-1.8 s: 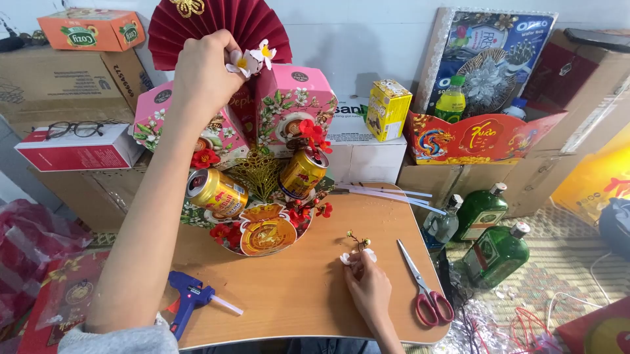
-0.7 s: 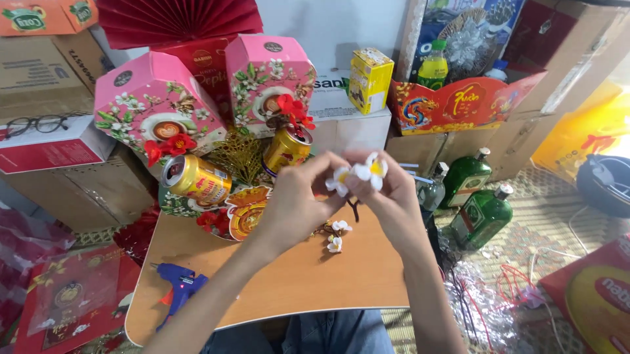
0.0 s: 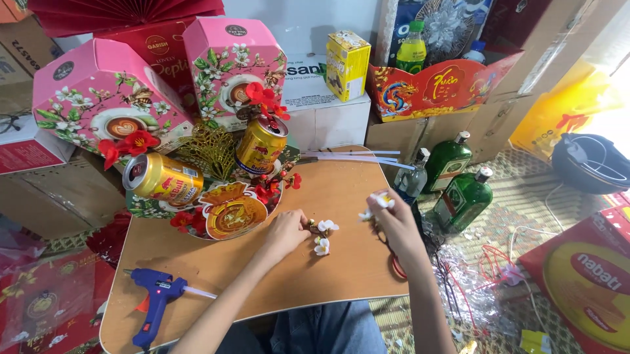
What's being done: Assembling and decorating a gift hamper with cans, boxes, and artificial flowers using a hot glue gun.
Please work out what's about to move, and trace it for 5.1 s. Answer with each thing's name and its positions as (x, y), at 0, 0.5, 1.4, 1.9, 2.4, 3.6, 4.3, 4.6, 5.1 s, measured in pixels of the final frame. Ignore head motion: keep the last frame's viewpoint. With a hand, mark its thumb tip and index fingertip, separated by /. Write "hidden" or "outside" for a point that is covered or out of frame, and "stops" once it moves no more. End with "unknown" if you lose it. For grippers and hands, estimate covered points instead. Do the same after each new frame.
white blossom sprig with long brown stem: (379, 208) (346, 236) (296, 150) outside (181, 10) outside outside outside outside
white blossom sprig with round bud: (321, 235) (316, 219) (84, 23) (126, 22) (120, 19) (149, 24) (153, 27) (144, 23) (97, 7)
left hand: (308, 236)/(304, 228) (301, 227)/(300, 226) (44, 44)/(40, 33) (95, 14)/(90, 12) (100, 15)/(90, 12) (127, 19)/(116, 21) (127, 19)/(118, 19) (117, 17)/(110, 18) outside/(53, 1)
right hand: (370, 200)/(367, 202) (337, 226)/(333, 226) (296, 128)/(294, 122) (176, 13)/outside (184, 26)/(174, 4) outside outside outside (162, 4)/outside

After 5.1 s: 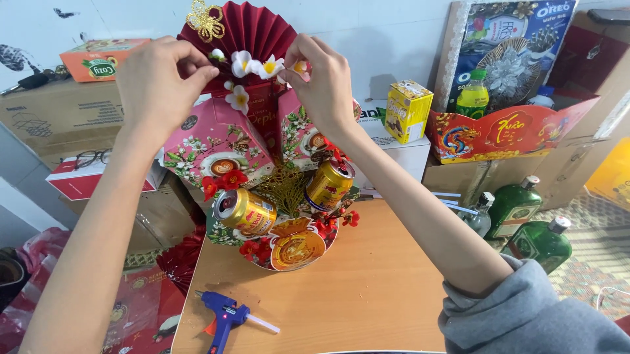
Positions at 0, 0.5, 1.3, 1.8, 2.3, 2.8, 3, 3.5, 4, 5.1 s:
white blossom sprig with long brown stem: (280, 69) (277, 70) (271, 74) (267, 75) (269, 72) (300, 62) (302, 61) (306, 62) (307, 63) (365, 169)
white blossom sprig with round bud: (235, 77) (242, 85) (243, 86) (241, 81) (215, 71) (212, 78) stops
left hand: (210, 68)/(203, 72) (217, 82)/(210, 85) (218, 85)/(211, 87) (219, 74)/(214, 78) (189, 77)/(186, 78) (193, 95)/(192, 88) (191, 97)/(189, 90) (192, 97)/(191, 92) (192, 98)/(191, 94) (195, 101)/(188, 95)
right hand: (280, 73)/(291, 62) (288, 76)/(288, 66) (291, 77)/(275, 63) (291, 78)/(272, 64) (287, 82)/(271, 57) (310, 74)/(311, 51) (311, 71)/(314, 52) (322, 73)/(319, 51) (318, 78)/(315, 51) (380, 171)/(376, 165)

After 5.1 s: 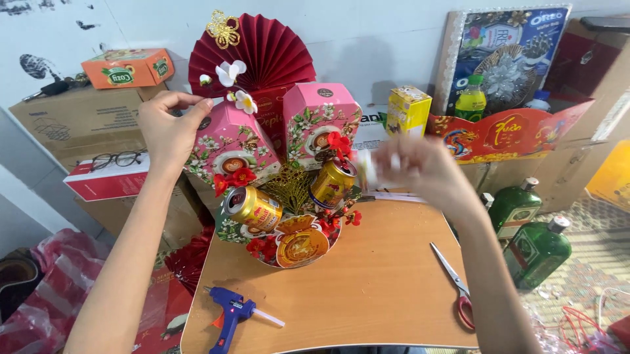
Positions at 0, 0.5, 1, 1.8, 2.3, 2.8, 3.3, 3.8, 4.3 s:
white blossom sprig with long brown stem: (368, 167) (389, 281) (388, 292) stops
white blossom sprig with round bud: (228, 86) (227, 83) (250, 137) (367, 268) (381, 267) stops
blue hot glue gun: (233, 309) (233, 309) (233, 309) (233, 309) (237, 307) (233, 309) (244, 316) (304, 316) (320, 318)
left hand: (211, 107)/(205, 102) (210, 107)/(207, 106) (229, 162)/(226, 160) (316, 293)/(316, 287) (248, 338)/(221, 316) (235, 333)/(217, 318) (246, 329)/(259, 310) (289, 333)/(320, 332) (309, 336)/(330, 324)
right hand: (383, 169)/(379, 163) (398, 275)/(395, 272) (383, 252)/(384, 238) (364, 275)/(361, 243) (387, 272)/(386, 248) (392, 271)/(392, 250) (389, 271)/(391, 252) stops

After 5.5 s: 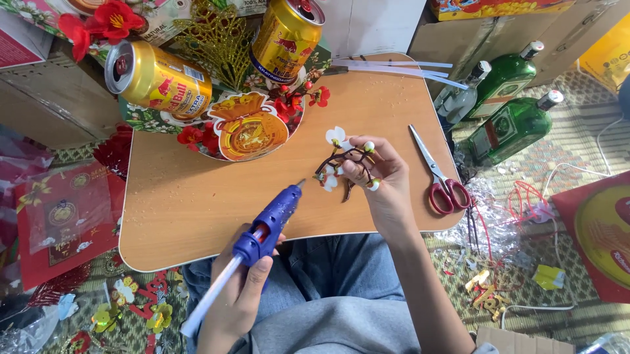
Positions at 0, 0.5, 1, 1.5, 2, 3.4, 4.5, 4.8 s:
white blossom sprig with round bud: (345, 159) (340, 165) (317, 162) (255, 107) outside outside outside outside
blue hot glue gun: (266, 231) (170, 207) (169, 211) (155, 220) stops
left hand: (267, 253)/(279, 236) (181, 230)/(150, 218) (184, 221)/(153, 203) (261, 135)/(243, 117) outside outside outside outside
right hand: (348, 167)/(354, 143) (339, 164)/(345, 144) (298, 170)/(315, 143) (261, 134)/(250, 101) (231, 69)/(220, 17) outside outside outside

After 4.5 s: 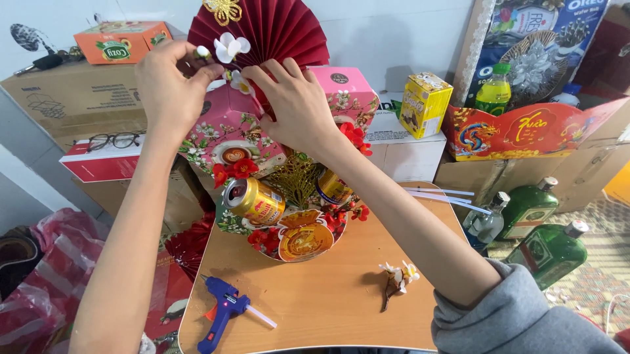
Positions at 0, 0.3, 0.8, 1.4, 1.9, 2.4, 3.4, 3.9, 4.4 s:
left hand: (220, 70)/(208, 66) (218, 72)/(209, 64) (219, 70)/(203, 63) (218, 70)/(200, 63) (220, 70)/(199, 63) (218, 78)/(205, 68) (214, 78)/(199, 67) stops
right hand: (267, 113)/(247, 69) (269, 115)/(244, 72) (266, 115)/(254, 75) (265, 116)/(254, 75) (262, 108)/(241, 71) (253, 84)/(245, 71) (250, 82)/(248, 74) (252, 89)/(247, 75) (256, 93)/(246, 74)

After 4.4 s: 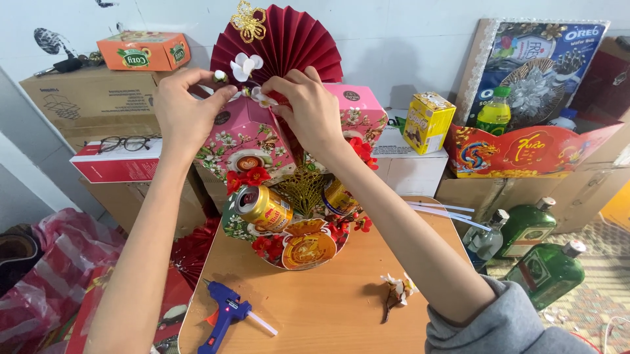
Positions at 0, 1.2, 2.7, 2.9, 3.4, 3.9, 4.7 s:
left hand: (233, 92)/(219, 79) (234, 95)/(226, 89) (227, 95)/(224, 87) (229, 94)/(225, 86) (230, 94)/(225, 87) (231, 95)/(227, 90) (227, 89)/(225, 93)
right hand: (275, 106)/(267, 89) (278, 112)/(267, 92) (275, 99)/(274, 94) (275, 96)/(276, 93) (277, 95)/(281, 90) (277, 93)/(275, 82) (275, 94)/(273, 92)

